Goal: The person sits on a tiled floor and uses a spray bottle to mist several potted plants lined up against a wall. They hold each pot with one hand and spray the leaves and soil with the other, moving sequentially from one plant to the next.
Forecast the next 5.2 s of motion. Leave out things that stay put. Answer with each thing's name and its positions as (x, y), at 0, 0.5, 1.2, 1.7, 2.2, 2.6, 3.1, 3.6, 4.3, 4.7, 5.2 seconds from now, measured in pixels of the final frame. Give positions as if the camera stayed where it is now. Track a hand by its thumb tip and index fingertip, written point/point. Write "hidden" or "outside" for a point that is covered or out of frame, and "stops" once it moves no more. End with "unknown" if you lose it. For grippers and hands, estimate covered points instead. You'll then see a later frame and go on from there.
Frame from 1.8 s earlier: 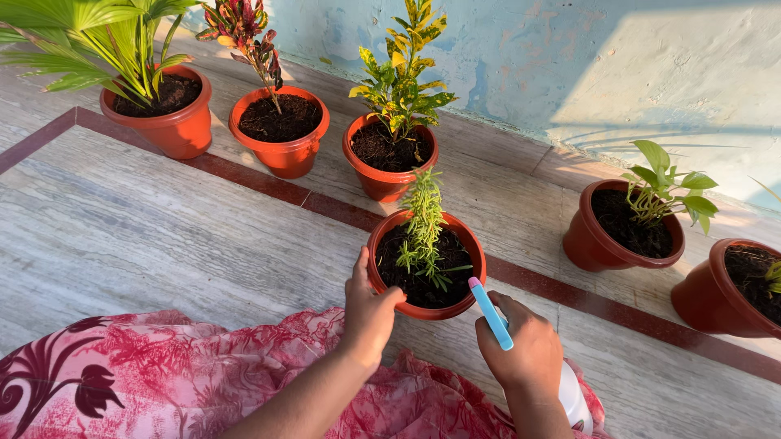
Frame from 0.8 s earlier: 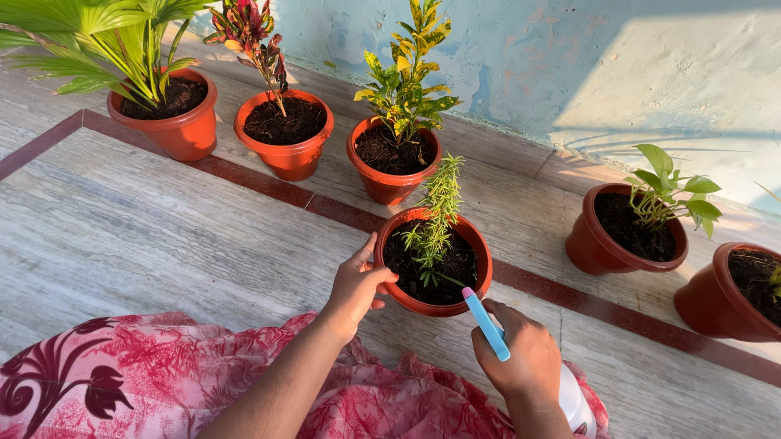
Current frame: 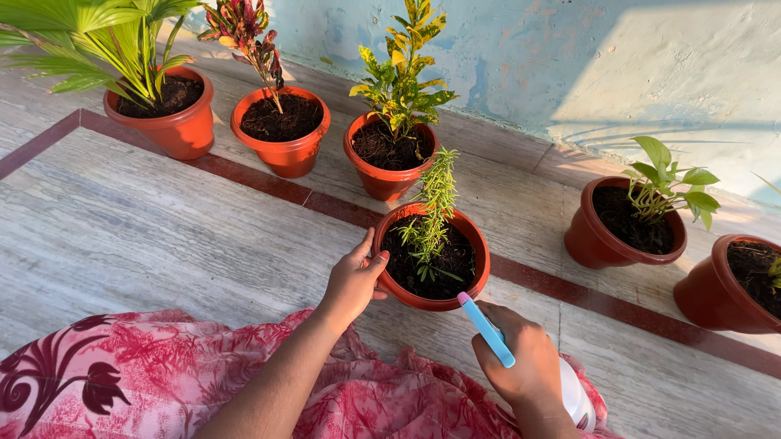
white spray bottle with blue and pink head: (533, 370) (535, 366) (537, 369) (536, 371) (541, 368) (535, 364) (528, 364) (533, 367) (504, 356) (487, 344) (482, 338)
left hand: (388, 254)/(372, 228) (387, 254)/(362, 230) (382, 257)/(379, 244) (404, 277)/(407, 275) (403, 275)/(374, 239) (373, 242)/(364, 235) (402, 278)/(371, 241) (390, 270)/(374, 230) (411, 234)/(397, 194) (436, 179)/(447, 144) (428, 192)/(458, 169)
right hand: (481, 339)/(475, 307) (487, 333)/(484, 300) (487, 332)/(485, 303) (483, 333)/(480, 301) (493, 331)/(489, 303) (485, 328)/(482, 300) (475, 328)/(472, 303) (490, 327)/(491, 297) (495, 317)/(485, 294) (480, 290)/(469, 278) (475, 284)/(468, 267)

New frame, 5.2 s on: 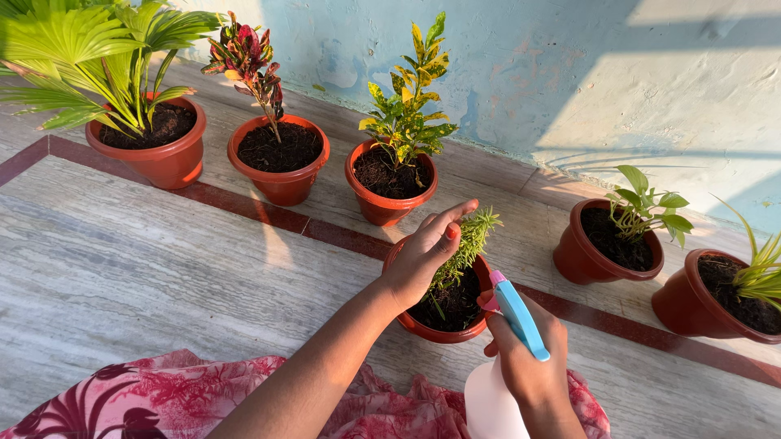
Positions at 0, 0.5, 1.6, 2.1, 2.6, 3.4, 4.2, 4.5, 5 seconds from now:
white spray bottle with blue and pink head: (505, 371) (503, 372) (502, 370) (499, 372) (497, 374) (492, 373) (533, 376) (529, 380) (524, 381)
left hand: (455, 232)/(471, 203) (446, 230)/(473, 210) (444, 234)/(472, 213) (443, 231)/(469, 208) (440, 229)/(465, 204) (421, 220)/(427, 197) (419, 221)/(430, 210) (424, 228)/(443, 219) (433, 235)/(439, 233)
right hand: (495, 317)/(485, 298) (497, 318)/(488, 296) (502, 316)/(487, 294) (491, 324)/(479, 304) (484, 325)/(475, 307) (472, 345)/(474, 295) (500, 342)/(502, 307) (493, 352)/(488, 313) (484, 348)/(484, 312)

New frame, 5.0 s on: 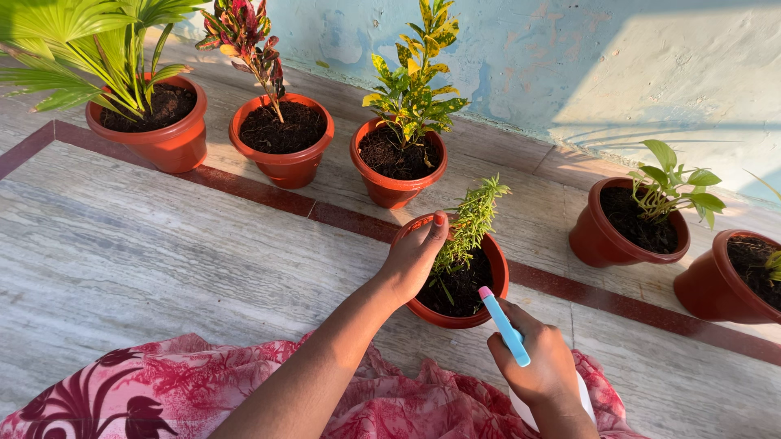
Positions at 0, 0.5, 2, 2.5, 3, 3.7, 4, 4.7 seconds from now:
white spray bottle with blue and pink head: (537, 371) (536, 372) (538, 358) (536, 343) (534, 334) (543, 362) (546, 376) (546, 375)
left hand: (440, 219)/(447, 216) (441, 220)/(443, 216) (441, 208)/(446, 175) (430, 200)/(452, 177) (430, 200)/(459, 182) (437, 231)/(436, 187) (438, 231)/(432, 200) (402, 273)/(403, 275)
right hand: (495, 336)/(494, 299) (493, 337)/(490, 298) (502, 315)/(501, 282) (502, 301)/(498, 267) (501, 292)/(500, 273) (520, 324)/(514, 289) (530, 346)/(517, 310) (530, 341)/(516, 310)

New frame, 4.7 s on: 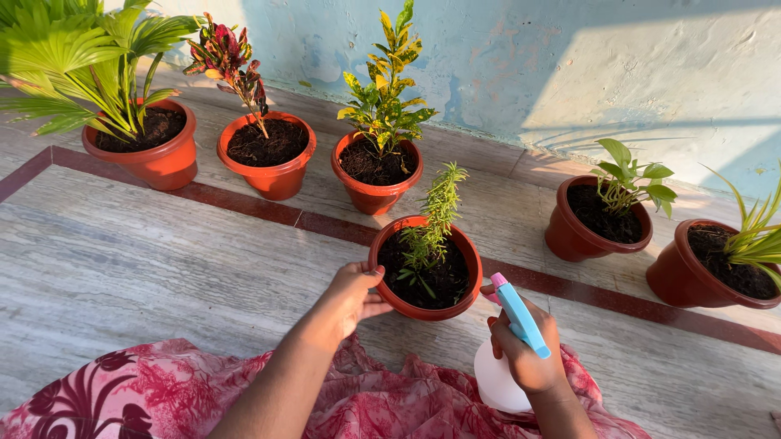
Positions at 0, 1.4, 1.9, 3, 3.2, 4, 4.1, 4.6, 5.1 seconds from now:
white spray bottle with blue and pink head: (512, 354) (535, 363) (540, 362) (529, 362) stops
left hand: (382, 271)/(384, 273) (382, 269)/(364, 255) (429, 307)/(396, 293) (390, 285)/(367, 262) (388, 279)/(382, 250) (398, 267)/(366, 258) (403, 276)/(366, 270) (408, 293)/(384, 266) (384, 273)/(374, 248)
right hand: (496, 324)/(484, 298) (489, 338)/(484, 303) (493, 331)/(495, 298) (476, 336)/(480, 303) (480, 336)/(484, 301) stops

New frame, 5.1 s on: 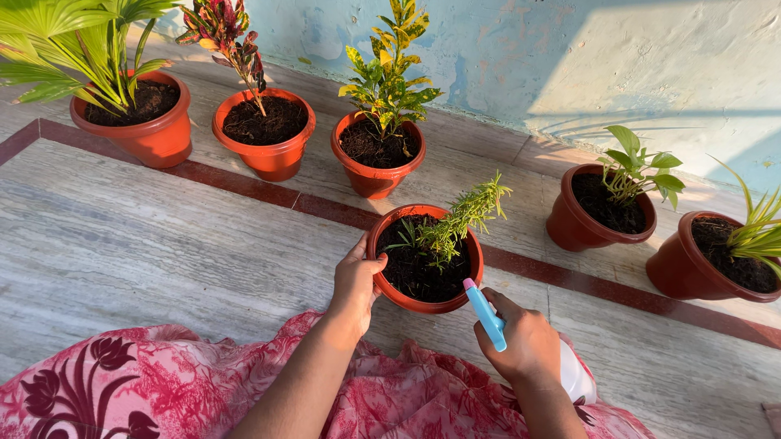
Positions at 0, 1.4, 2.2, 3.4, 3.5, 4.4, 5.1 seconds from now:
white spray bottle with blue and pink head: (531, 352) (528, 350) (527, 353) (529, 353) (529, 354) (533, 353) (509, 351)
left hand: (384, 258)/(375, 232) (387, 263)/(368, 233) (377, 249)/(372, 256) (393, 266)/(403, 268) (393, 266)/(404, 268) (395, 261)/(401, 265) (389, 265)/(390, 278)
right hand: (484, 323)/(483, 291) (480, 322)/(480, 289) (479, 325)/(479, 294) (483, 325)/(479, 289) (483, 324)/(479, 290) (494, 319)/(494, 285) (487, 313)/(488, 275)

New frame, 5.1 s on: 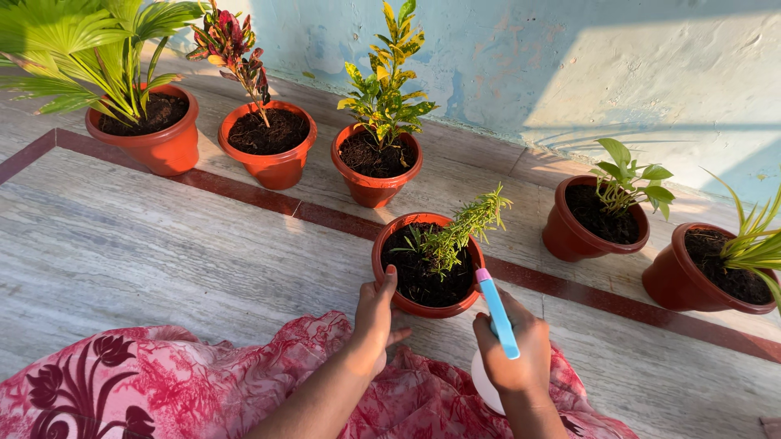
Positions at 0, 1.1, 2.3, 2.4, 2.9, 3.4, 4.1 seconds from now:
left hand: (389, 272)/(391, 285) (397, 294)/(399, 291) (400, 295)/(402, 289) (400, 293)/(401, 289) (402, 294)/(401, 288) (401, 293)/(400, 287) (379, 266)/(377, 267)
right hand: (483, 320)/(484, 283) (492, 314)/(500, 274) (495, 311)/(499, 275) (493, 313)/(498, 277) (488, 316)/(490, 283) (474, 313)/(474, 285) (465, 317)/(466, 287)

